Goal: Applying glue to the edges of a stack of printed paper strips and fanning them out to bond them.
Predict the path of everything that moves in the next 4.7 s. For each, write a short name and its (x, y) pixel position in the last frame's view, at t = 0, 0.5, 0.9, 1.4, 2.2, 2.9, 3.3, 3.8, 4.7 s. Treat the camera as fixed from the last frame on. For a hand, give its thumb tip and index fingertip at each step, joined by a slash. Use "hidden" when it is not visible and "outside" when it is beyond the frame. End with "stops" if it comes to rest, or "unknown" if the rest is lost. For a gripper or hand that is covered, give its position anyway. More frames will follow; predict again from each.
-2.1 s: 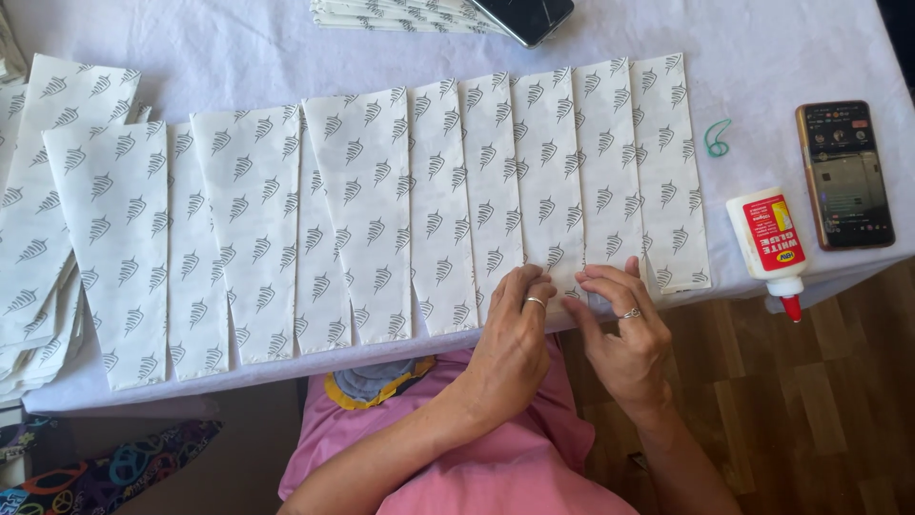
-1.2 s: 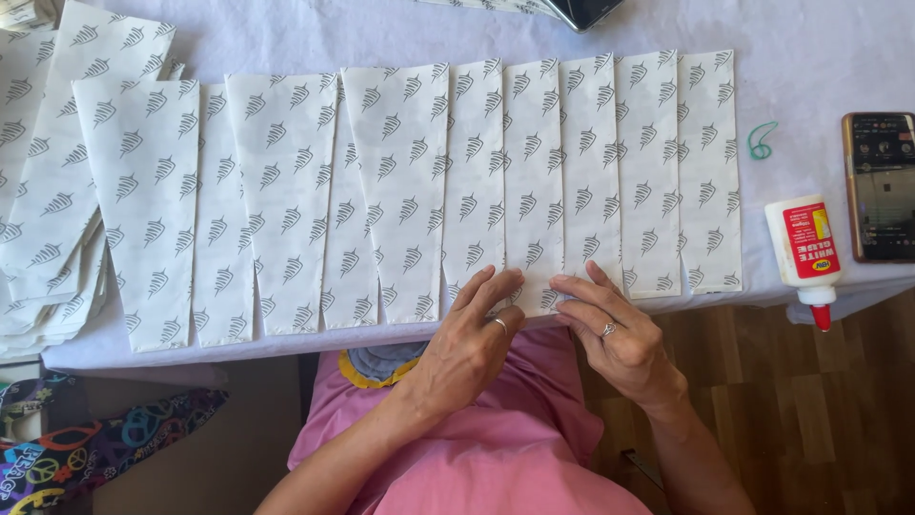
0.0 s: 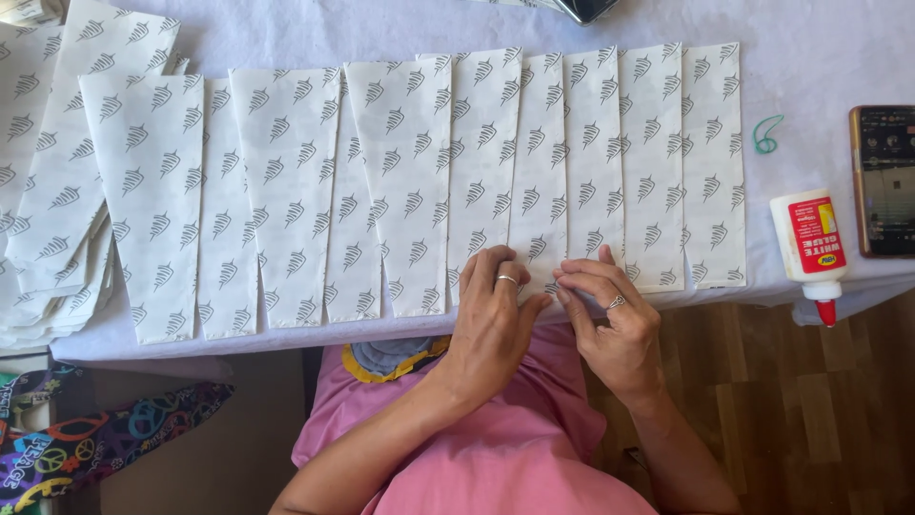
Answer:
printed paper strip: (483, 172) (485, 176) (477, 185) (473, 187) (475, 185) (473, 185) (470, 187) (462, 177) (490, 201)
left hand: (544, 296)/(527, 287) (517, 296)/(529, 293) (461, 319)/(459, 298) (472, 314)/(467, 310) (475, 304)/(466, 308) (488, 300)/(474, 288) (463, 306)/(472, 295) (397, 326)/(390, 305) (408, 314)/(403, 317)
right hand: (552, 287)/(554, 281) (562, 283)/(558, 276) (551, 281)/(541, 265) (504, 313)/(499, 303) (498, 300)/(510, 302) (498, 297)/(501, 287) (500, 294)/(501, 285) (492, 285)/(482, 268) (444, 312)/(448, 311)

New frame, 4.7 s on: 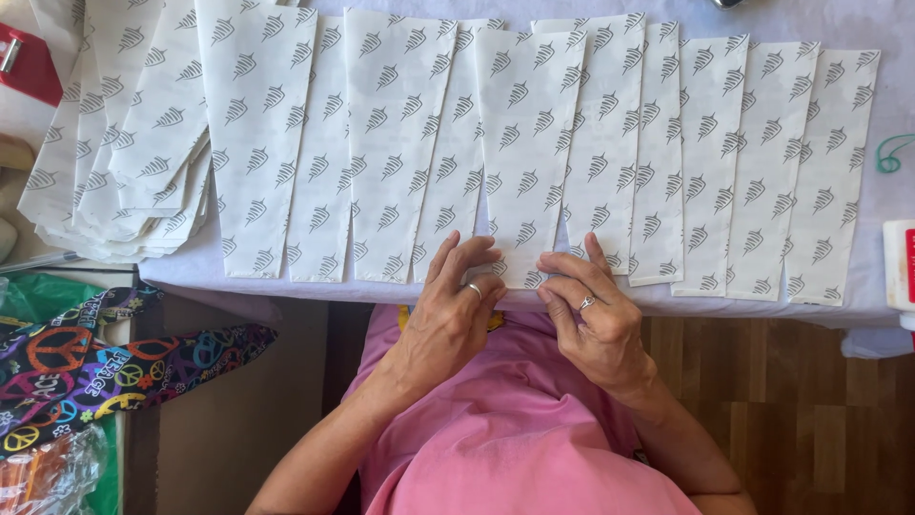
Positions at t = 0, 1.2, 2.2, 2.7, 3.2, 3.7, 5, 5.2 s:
printed paper strip: (456, 154) (456, 154) (496, 142) (503, 155) stops
printed paper strip: (526, 157) (529, 157) (592, 150) stops
left hand: (503, 282)/(494, 285) (501, 278)/(495, 267) (551, 289)/(530, 237) (490, 292)/(492, 272) (484, 288)/(481, 289) (489, 281)/(479, 282) (479, 280)/(484, 272) (473, 256)/(438, 220)
right hand: (538, 285)/(541, 286) (536, 281)/(540, 271) (579, 274)/(588, 245) (513, 296)/(513, 279) (520, 290)/(521, 288) (511, 280)/(525, 278) (532, 277)/(519, 266) (508, 283)/(506, 261)

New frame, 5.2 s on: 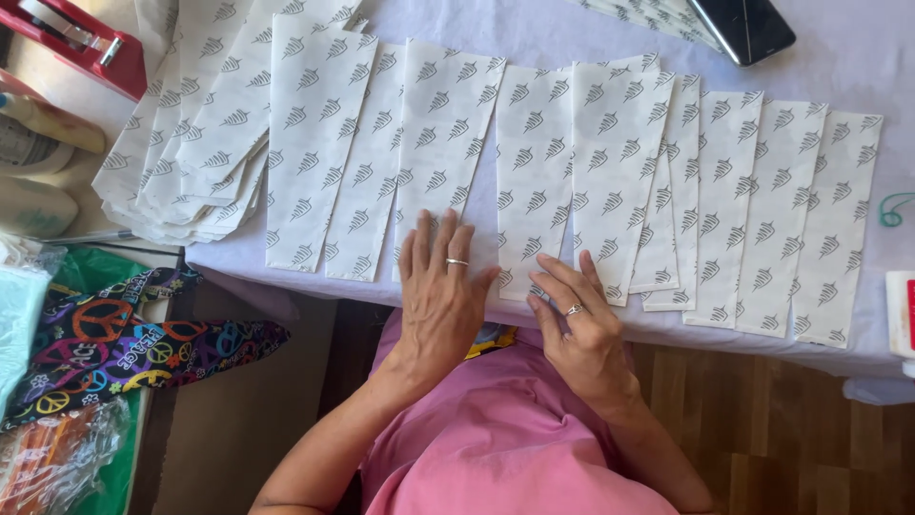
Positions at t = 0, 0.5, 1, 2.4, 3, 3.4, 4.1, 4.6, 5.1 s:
printed paper strip: (369, 164) (369, 164) (369, 164) (369, 164) (369, 164) (369, 164) (502, 172) (518, 175) (512, 177)
printed paper strip: (442, 166) (513, 165) (511, 173) (499, 171) (488, 173) (488, 186) (577, 174) stops
printed paper strip: (535, 180) (580, 176) (577, 170) (577, 170) (577, 170) (577, 170) hidden hidden hidden
left hand: (498, 266)/(470, 229) (519, 317)/(508, 258) (480, 303)/(482, 295) (467, 276)/(474, 275) (471, 281)/(479, 273) (440, 267)/(443, 246) (506, 308)/(508, 259) (477, 302)/(484, 298) (481, 296)/(479, 293)
right hand: (530, 293)/(531, 272) (553, 295)/(553, 277) (512, 305)/(513, 298) (512, 287)/(511, 275) (501, 289)/(510, 272) (515, 291)/(498, 277) (545, 298)/(543, 282) (515, 306)/(517, 296) (512, 298)/(517, 298)

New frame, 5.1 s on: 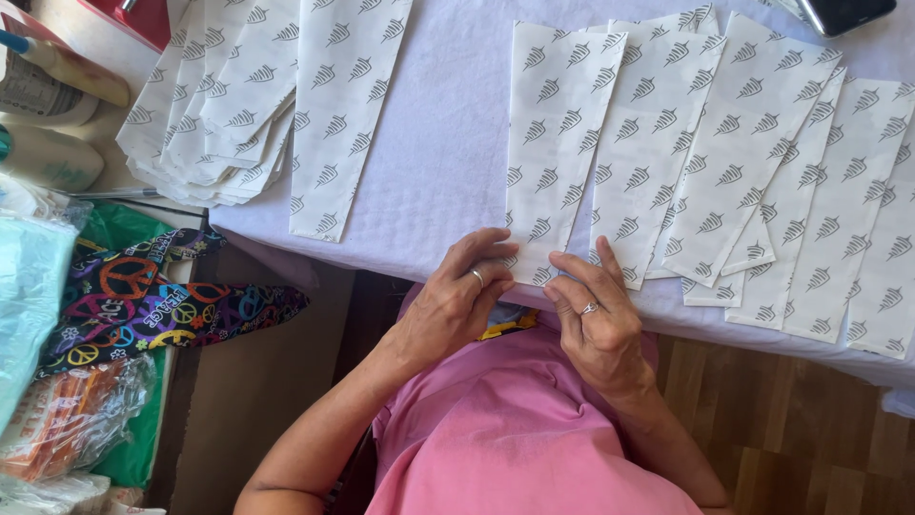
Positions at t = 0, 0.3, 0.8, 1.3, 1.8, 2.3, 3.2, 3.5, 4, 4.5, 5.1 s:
printed paper strip: (340, 107) (340, 107) (340, 107) (340, 107) (396, 119) (528, 134) (529, 145) (527, 146) (527, 145) (536, 148) (533, 153)
printed paper strip: (555, 154) (556, 153) (557, 150) (556, 153) (568, 156) (625, 143) stops
left hand: (511, 280)/(509, 277) (517, 275)/(506, 280) (511, 276)/(497, 267) (508, 265)/(499, 251) (461, 214)/(429, 176) (501, 286)/(501, 239) (487, 274)/(483, 274) (491, 269)/(479, 273) (473, 261)/(484, 255) (487, 261)/(483, 241) (529, 205)/(501, 148)
right hand: (544, 285)/(549, 284) (543, 279)/(551, 286) (543, 273)/(546, 263) (546, 277)/(546, 261) (553, 280)/(537, 256) (543, 287)/(538, 269) (522, 277)/(526, 280) (519, 273)/(528, 280) (521, 270)/(523, 260) (521, 265)/(526, 257) (823, 270)/outside

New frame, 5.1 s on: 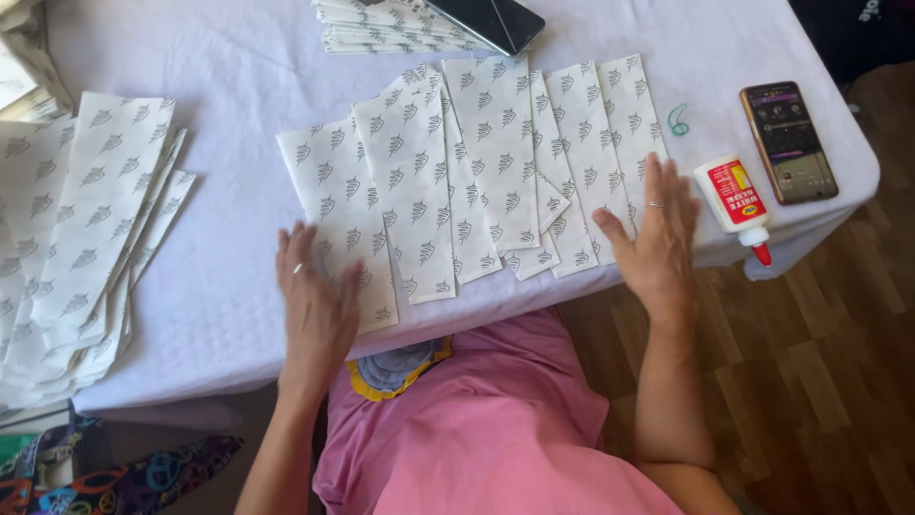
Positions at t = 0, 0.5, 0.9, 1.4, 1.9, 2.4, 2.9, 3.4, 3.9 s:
stack of printed paper strips: hidden (477, 166) (485, 185) (485, 185) (485, 185) (485, 185) (477, 182) (450, 190) (414, 134)
left hand: (358, 263)/(312, 230) (502, 203)/(442, 165) (450, 365)/(430, 323) (397, 376)/(377, 362) (393, 365)/(387, 364) (377, 377)/(376, 369) (428, 238)/(385, 205) (446, 196)/(406, 182) (440, 208)/(386, 194)
right hand: (593, 211)/(654, 156) (488, 251)/(517, 177) (531, 364)/(512, 336) (403, 363)/(400, 344) (421, 347)/(414, 340) (465, 387)/(429, 365) (512, 164)/(553, 145) (457, 196)/(493, 162) (476, 184)/(446, 135)

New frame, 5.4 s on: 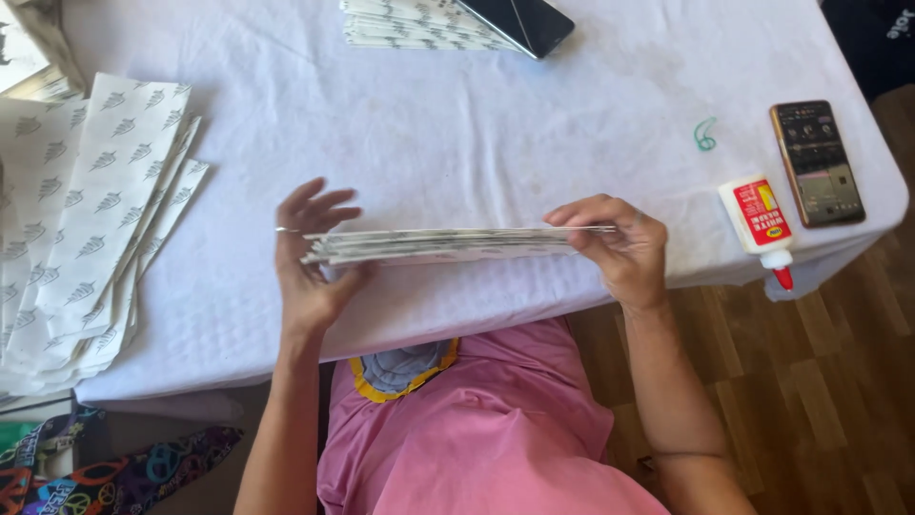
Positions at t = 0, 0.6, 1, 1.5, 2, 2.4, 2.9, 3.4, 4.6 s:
stack of printed paper strips: (457, 245) (472, 247) (481, 242) (477, 245) (475, 251) (474, 253) (473, 248) (472, 248) (456, 244)
left hand: (383, 265)/(313, 181) (416, 263)/(377, 193) (413, 266)/(380, 199) (420, 264)/(384, 195) (419, 266)/(382, 203) (418, 267)/(381, 202) (421, 265)/(386, 202) (420, 265)/(385, 203) (412, 264)/(376, 204)
right hand: (562, 235)/(570, 225) (638, 239)/(619, 194) (655, 208)/(660, 203) (660, 249)/(630, 179) (614, 233)/(615, 228) (623, 225)/(621, 224) (619, 224)/(614, 219) (611, 249)/(613, 248) (609, 249)/(613, 242)

